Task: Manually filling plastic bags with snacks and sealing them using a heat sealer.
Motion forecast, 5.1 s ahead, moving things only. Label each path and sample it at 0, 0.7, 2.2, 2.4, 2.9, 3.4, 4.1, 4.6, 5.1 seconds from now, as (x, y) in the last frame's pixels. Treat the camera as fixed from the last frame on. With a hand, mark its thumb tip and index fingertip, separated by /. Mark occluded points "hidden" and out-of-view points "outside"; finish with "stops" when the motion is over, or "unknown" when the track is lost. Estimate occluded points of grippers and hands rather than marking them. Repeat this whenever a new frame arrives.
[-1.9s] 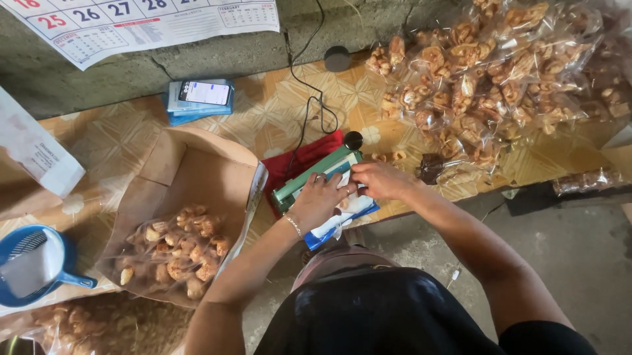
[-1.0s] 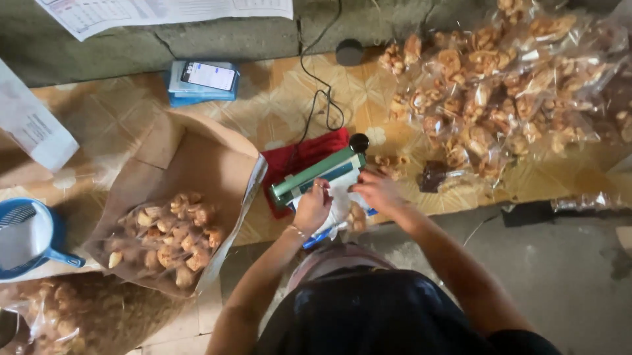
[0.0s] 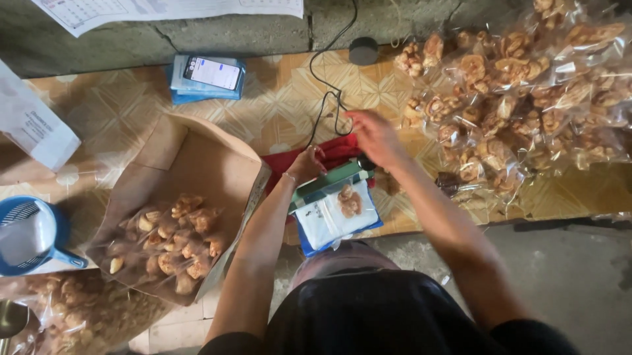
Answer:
green heat sealer with black knob: (330, 178) (316, 181) (318, 184) (318, 184) (318, 184) (318, 184) (318, 184) (318, 184) (322, 180)
small clear bag of snacks: hidden hidden (360, 182) (371, 191) (366, 192) (343, 204) (357, 243) (344, 208) (347, 201)
left hand: (325, 156)/(327, 155) (271, 170)/(270, 160) (357, 150)/(357, 159) (356, 166)/(377, 168) (376, 212)/(373, 184) (350, 220)/(349, 193) (338, 246)/(341, 239) (319, 193)/(322, 182) (332, 166)/(327, 146)
right hand: (358, 132)/(346, 124) (350, 144)/(345, 143) (366, 193)/(375, 164) (373, 175)/(378, 164) (367, 205)/(370, 194) (354, 207)/(359, 201) (381, 230)/(378, 227) (344, 183)/(340, 184) (357, 152)/(351, 153)

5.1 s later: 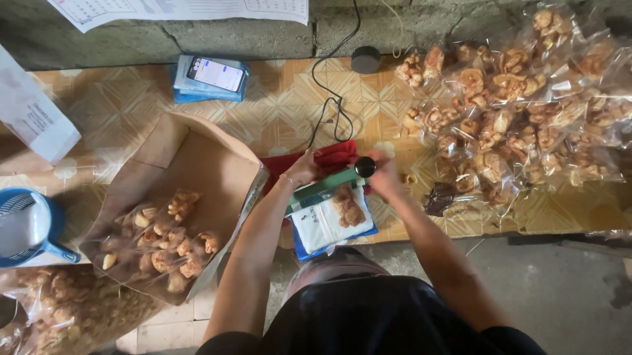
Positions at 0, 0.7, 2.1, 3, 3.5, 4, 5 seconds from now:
green heat sealer with black knob: (325, 184) (313, 187) (327, 279) (327, 279) (327, 279) (327, 279) (334, 190)
small clear bag of snacks: (348, 206) (347, 204) (560, 131) hidden hidden hidden hidden
small clear bag of snacks: hidden hidden (333, 224) (351, 215) (339, 220) (354, 259) (349, 209)
left hand: (335, 171)/(330, 151) (307, 174)/(300, 155) (342, 173)/(344, 185) (359, 231)/(359, 204) (325, 215)/(324, 213) (330, 239)/(328, 220) (324, 165)/(326, 157)
right hand: (360, 158)/(355, 159) (351, 157)/(348, 154) (427, 193)/(434, 170) (377, 229)/(371, 207) (355, 214)/(359, 216) (369, 228)/(366, 232) (372, 140)/(363, 139)

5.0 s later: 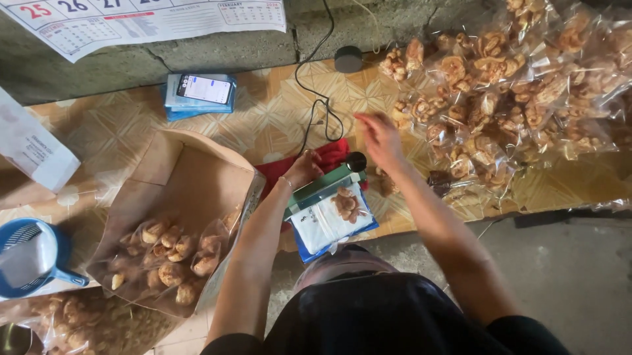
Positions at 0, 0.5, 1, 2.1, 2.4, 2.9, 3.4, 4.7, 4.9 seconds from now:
green heat sealer with black knob: (322, 182) (319, 185) (311, 189) (314, 192) (314, 192) (314, 192) (314, 192) (314, 192) (321, 181)
small clear bag of snacks: (346, 204) (343, 200) (343, 200) (544, 116) hidden hidden hidden hidden hidden
small clear bag of snacks: (206, 256) (206, 256) hidden (296, 195) (347, 212) (346, 200) (345, 205) stops
left hand: (317, 163)/(318, 156) (312, 158)/(311, 154) (226, 223)/(217, 227) (278, 178)/(277, 170) (347, 171)/(341, 168) (361, 224)/(358, 195) (336, 226)/(341, 203) (333, 171)/(329, 160) (326, 164)/(323, 156)
right hand: (358, 133)/(351, 133) (344, 151)/(339, 149) (341, 149)/(337, 145) (445, 160)/(491, 127) (352, 196)/(356, 185) (379, 191)/(366, 168) (359, 204)/(362, 203) (339, 179)/(334, 182) (360, 150)/(353, 146)

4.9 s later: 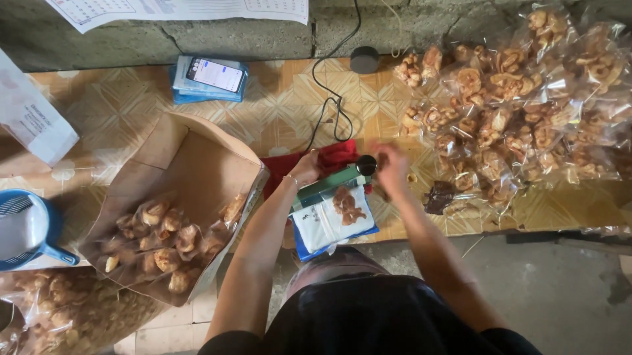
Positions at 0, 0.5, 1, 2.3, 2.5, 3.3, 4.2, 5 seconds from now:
green heat sealer with black knob: (330, 180) (323, 188) (309, 195) outside outside outside outside (310, 166)
small clear bag of snacks: hidden hidden hidden (338, 185) (352, 199) (350, 222) (348, 205) (351, 199)
left hand: (334, 164)/(331, 155) (330, 168)/(319, 155) (234, 222)/(228, 211) (343, 160)/(340, 159) (366, 229)/(365, 180) (332, 226)/(330, 225) (327, 176)/(329, 155) (318, 165)/(312, 155)
right hand: (370, 153)/(364, 148) (353, 152)/(347, 151) (356, 151)/(353, 150) (349, 200)/(347, 176) (364, 200)/(366, 186) (369, 229)/(367, 229) (351, 178)/(347, 183) (357, 152)/(350, 146)

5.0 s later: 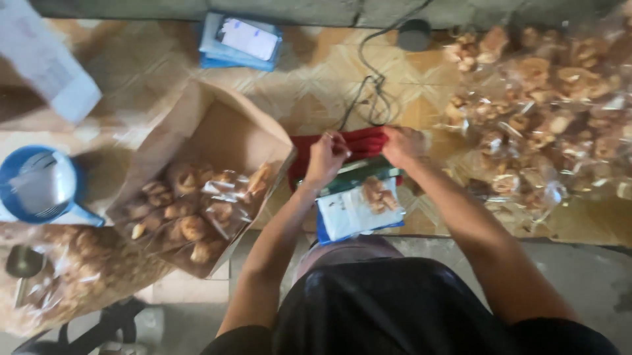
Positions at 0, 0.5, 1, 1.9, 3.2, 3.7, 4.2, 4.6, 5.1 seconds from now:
small clear bag of snacks: hidden hidden (219, 206) (384, 232) (381, 221) (376, 224) (386, 260) (375, 220) (374, 199)
left hand: (347, 156)/(342, 145) (227, 182)/(231, 173) (200, 183)/(198, 185) (384, 250)/(385, 205) (363, 216)/(366, 213) (356, 219)/(355, 214) (361, 241)/(364, 234) (349, 198)/(357, 189) (356, 143)/(361, 144)
right hand: (390, 145)/(382, 138) (391, 142)/(386, 138) (405, 178)/(415, 167) (387, 224)/(391, 220) (384, 210)/(391, 214) (388, 220)/(390, 221) (409, 240)/(407, 239) (379, 194)/(382, 197) (386, 168)/(384, 170)

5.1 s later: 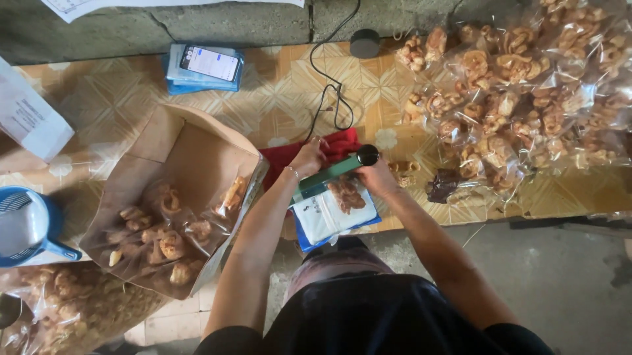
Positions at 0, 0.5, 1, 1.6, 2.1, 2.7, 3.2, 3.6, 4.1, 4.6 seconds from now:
green heat sealer with black knob: (329, 174) (328, 177) (312, 180) (304, 204) (311, 243) stops
small clear bag of long snacks: (234, 194) (234, 194) (235, 189) (235, 183) (221, 202) (350, 210) (354, 228) (363, 247) (356, 209) (348, 240)
left hand: (324, 144)/(330, 145) (334, 167)/(326, 142) (238, 177)/(228, 164) (231, 170)/(234, 164) (197, 170)/(206, 168) (348, 178)/(355, 160) (357, 242)/(371, 201) (334, 258)/(387, 239) (358, 244)/(359, 183) (350, 253)/(366, 222)
right hand: (356, 165)/(354, 167) (353, 137)/(346, 136) (359, 135)/(354, 133) (365, 126)/(359, 120) (336, 211)/(344, 191) (354, 194)/(358, 184) (363, 229)/(357, 196) (374, 199)/(374, 201) (380, 210)/(372, 195) (369, 233)/(371, 227)

